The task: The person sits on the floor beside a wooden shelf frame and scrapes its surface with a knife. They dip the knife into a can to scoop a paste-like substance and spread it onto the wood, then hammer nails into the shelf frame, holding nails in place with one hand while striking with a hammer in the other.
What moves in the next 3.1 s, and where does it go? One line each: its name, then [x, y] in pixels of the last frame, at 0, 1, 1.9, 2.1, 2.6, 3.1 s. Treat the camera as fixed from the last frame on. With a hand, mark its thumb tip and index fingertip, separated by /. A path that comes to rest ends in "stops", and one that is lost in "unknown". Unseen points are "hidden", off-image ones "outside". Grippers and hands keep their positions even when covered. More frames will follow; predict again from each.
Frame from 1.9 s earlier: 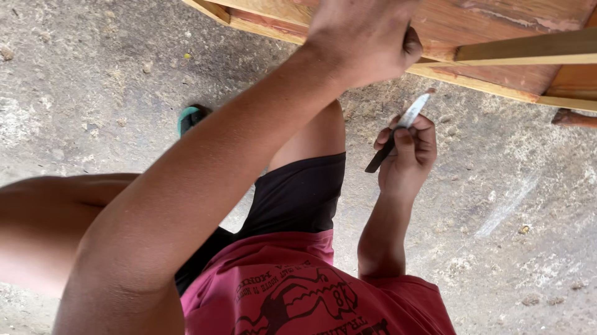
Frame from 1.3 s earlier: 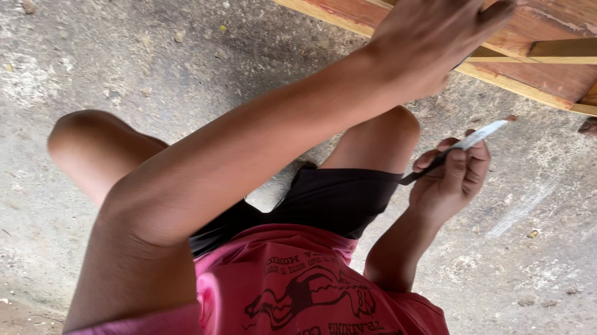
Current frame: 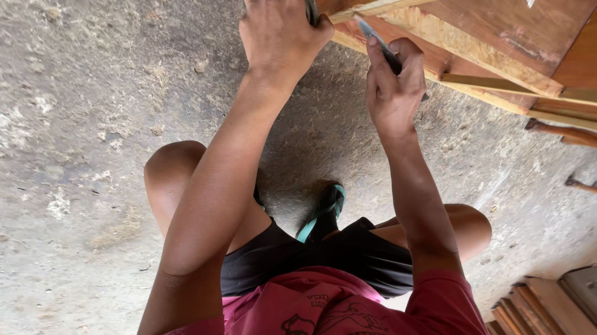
knife with black handle: [384, 51] [384, 39] [378, 52] [380, 47] [381, 50] [383, 44]
small can of paste: [308, 11] [328, 20] [329, 28] hidden hidden hidden
left hand: [322, 19]/outside [333, 13]/[320, 21] [329, 21]/[319, 30] [332, 22]/[322, 32] [332, 17]/[322, 34] [335, 23]/[324, 36]
right hand: [382, 57]/[373, 39] [388, 42]/[377, 28] [382, 54]/[377, 39] [383, 49]/[378, 37] [385, 56]/[382, 43] [382, 45]/[378, 36]

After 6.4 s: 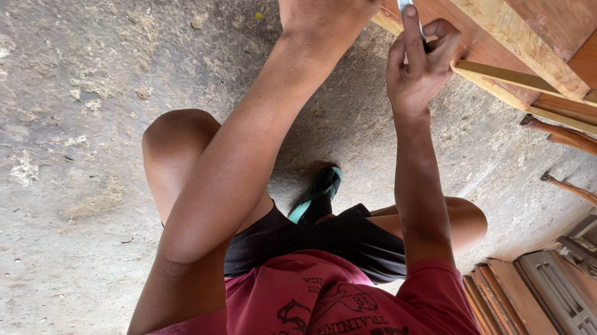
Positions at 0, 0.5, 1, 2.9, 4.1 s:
knife with black handle: [412, 19] [421, 8] [422, 7] [423, 15] [426, 29]
right hand: [415, 33]/[412, 7] [419, 15]/outside [421, 25]/[421, 3] [426, 35]/[421, 4] [403, 43]/[428, 22]

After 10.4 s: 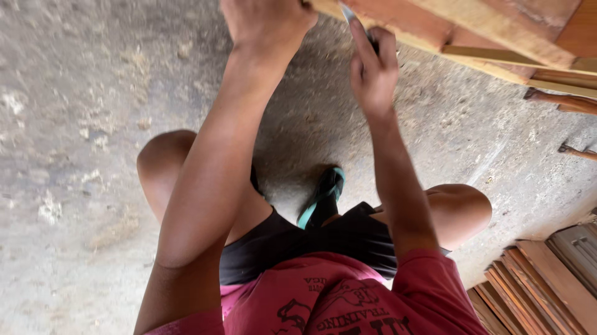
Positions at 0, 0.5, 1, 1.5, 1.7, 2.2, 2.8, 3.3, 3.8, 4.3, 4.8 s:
knife with black handle: [359, 30] [428, 22] [414, 74] [440, 56] [436, 50] [428, 50] [399, 119] [394, 112] [376, 89] [370, 80] [371, 83]
small can of paste: hidden hidden outside outside outside outside [279, 34] [278, 71] [278, 82] stops
right hand: [368, 47]/[358, 21] [407, 36]/[434, 9] [409, 90]/[417, 70] [441, 73]/[449, 48] [435, 75]/[441, 49] [427, 74]/[432, 49] [401, 130]/[399, 111] [397, 124]/[396, 98] [383, 97]/[375, 73] [377, 89]/[365, 64] [378, 92]/[371, 80]

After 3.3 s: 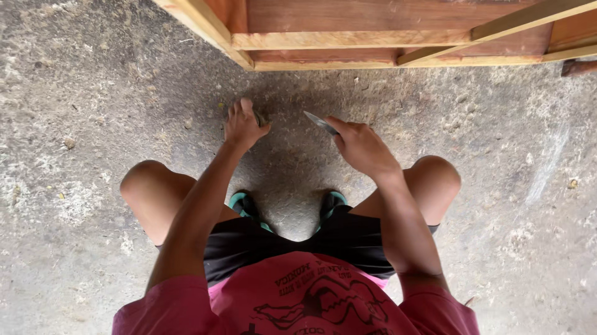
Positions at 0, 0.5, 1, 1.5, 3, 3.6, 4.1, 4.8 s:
knife with black handle: [328, 128] [313, 113] [310, 108] [317, 110] [257, 133] [251, 128] [278, 131] [285, 134]
small can of paste: [256, 122] [254, 130] [260, 132] [259, 132] [259, 136] [257, 136] [260, 134] [256, 131]
left hand: [272, 126]/[251, 96] [269, 135]/[239, 108] [275, 142]/[246, 116] [276, 140]/[247, 116] [247, 117]/[209, 118] [247, 117]/[208, 116] [250, 116]/[209, 112] [243, 113]/[203, 108]
right hand: [336, 137]/[327, 116] [321, 118]/[308, 102] [316, 113]/[303, 98] [324, 115]/[318, 108] [254, 132]/[251, 126] [243, 129]/[236, 124] [276, 127]/[270, 122] [287, 130]/[288, 124]

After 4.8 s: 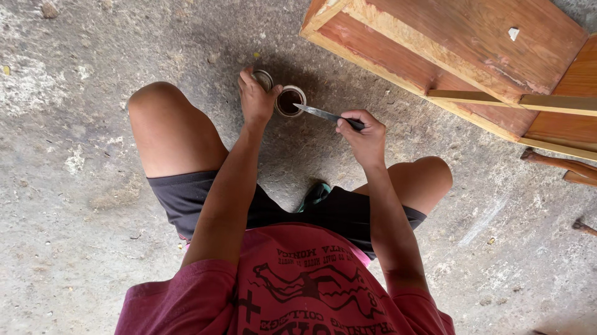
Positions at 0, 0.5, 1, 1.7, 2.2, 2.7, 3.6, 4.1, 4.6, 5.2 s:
knife with black handle: [331, 117] [334, 118] [300, 108] [290, 109] [294, 113] [299, 113] [296, 107] [303, 106] [350, 117] [300, 108]
small can of paste: [291, 100] [289, 102] [290, 102] [285, 103] [282, 115] [287, 109] [289, 115] [291, 115] [289, 114] [293, 111]
round metal can lid: [261, 81] [259, 76] [259, 90] [254, 85] [261, 88] [265, 86] [265, 95] [265, 96] [264, 95] [270, 92]
left hand: [287, 77]/[249, 53] [284, 75]/[246, 49] [283, 81]/[243, 59] [278, 82]/[243, 55] [288, 89]/[256, 58] [291, 80]/[256, 53] [291, 85]/[245, 61] [290, 87]/[242, 61] [290, 88]/[244, 62] [297, 82]/[257, 64]
right hand: [336, 115]/[338, 109] [342, 113]/[342, 106] [293, 98]/[293, 91] [280, 96]/[280, 90] [287, 105]/[288, 96] [290, 101]/[290, 93] [282, 90]/[284, 86] [301, 83]/[300, 84] [367, 106]/[361, 104] [290, 95]/[290, 88]

